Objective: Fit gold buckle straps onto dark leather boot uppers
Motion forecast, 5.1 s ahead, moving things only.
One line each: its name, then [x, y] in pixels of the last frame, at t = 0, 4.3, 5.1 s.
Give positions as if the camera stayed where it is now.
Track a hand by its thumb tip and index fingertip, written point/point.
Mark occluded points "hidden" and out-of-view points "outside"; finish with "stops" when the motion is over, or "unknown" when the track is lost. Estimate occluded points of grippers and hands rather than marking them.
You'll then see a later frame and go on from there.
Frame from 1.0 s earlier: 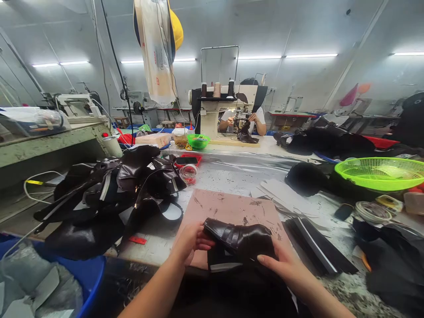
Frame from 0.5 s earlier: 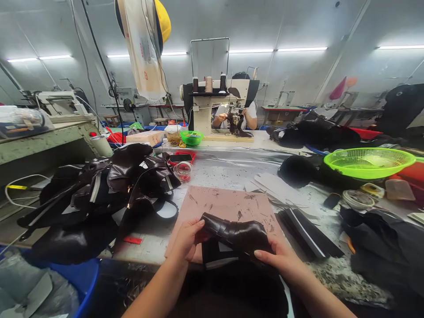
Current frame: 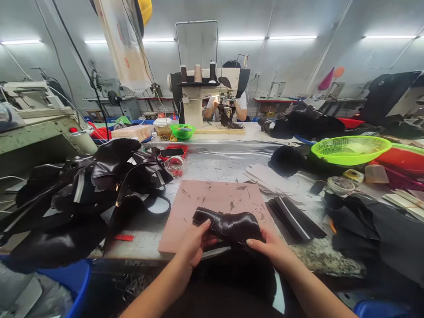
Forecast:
glossy dark leather boot upper: [229, 231] hidden [207, 183]
left hand: [211, 221]/[212, 221] [173, 149]/[172, 146] [271, 92]/[282, 84]

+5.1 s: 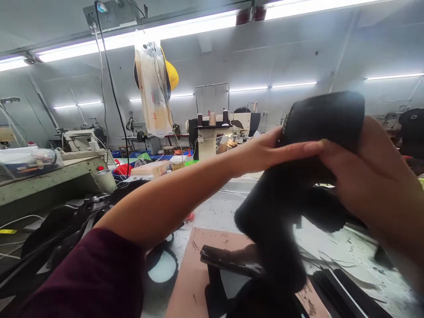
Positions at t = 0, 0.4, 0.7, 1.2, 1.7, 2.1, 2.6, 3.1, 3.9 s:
black fabric boot lining: [298, 177] [411, 278] outside outside outside outside outside outside outside
left hand: [315, 152]/[325, 141] outside [311, 242]/[297, 216] [337, 311]/[314, 259] [258, 275]/[255, 242] [283, 284]/[276, 249] [289, 296]/[280, 265] [226, 238]/[216, 223] outside/[261, 290]
right hand: [336, 159]/[316, 140] outside/[415, 145] outside unknown

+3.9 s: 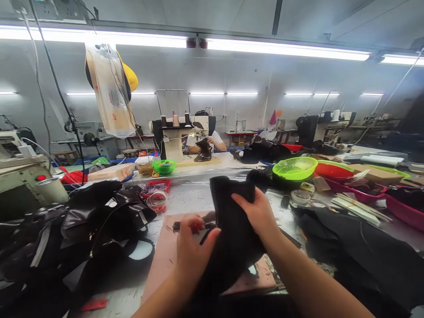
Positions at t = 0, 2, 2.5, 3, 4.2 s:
glossy dark leather boot upper: [179, 227] hidden [203, 248] [200, 249] [211, 255]
black fabric boot lining: [231, 234] [242, 271] [237, 277] hidden [218, 234]
right hand: [232, 195]/[234, 192] [237, 246]/[232, 242] [229, 232]/[229, 231] [219, 243]/[215, 236] [227, 274]/[236, 269]

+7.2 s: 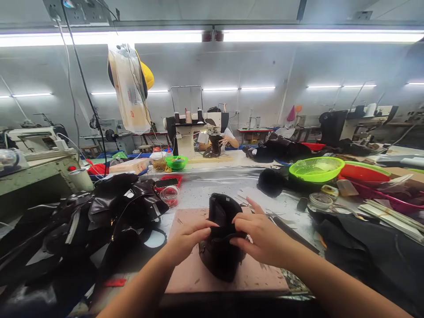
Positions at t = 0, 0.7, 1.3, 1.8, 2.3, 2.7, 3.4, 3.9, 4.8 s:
glossy dark leather boot upper: [222, 250] [223, 252] [224, 256] [226, 269] [229, 277] [237, 283] [249, 289] [249, 290] [260, 275]
black fabric boot lining: [224, 223] [225, 222] [223, 225] [222, 232] [226, 234] [229, 234] [229, 238] [226, 243] [237, 233]
left hand: [214, 233]/[220, 229] [222, 234]/[222, 231] [216, 241]/[216, 239] [205, 250]/[214, 255] [215, 252]/[218, 256] [219, 247]/[220, 247] [218, 252]/[216, 247] [215, 259]/[232, 247] [237, 242]/[231, 239]
right hand: [233, 238]/[242, 241] [233, 232]/[241, 237] [229, 232]/[241, 238] [229, 235]/[238, 243] [239, 247]/[253, 254] [233, 245]/[242, 251] [237, 248]/[246, 249] [237, 241]/[249, 249] [251, 238]/[262, 241]

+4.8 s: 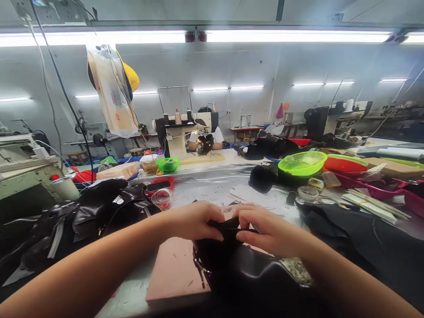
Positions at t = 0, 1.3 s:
left hand: [224, 243]/[218, 241] [224, 245]/[224, 251]
right hand: [237, 237]/[248, 239] [233, 241]/[232, 231]

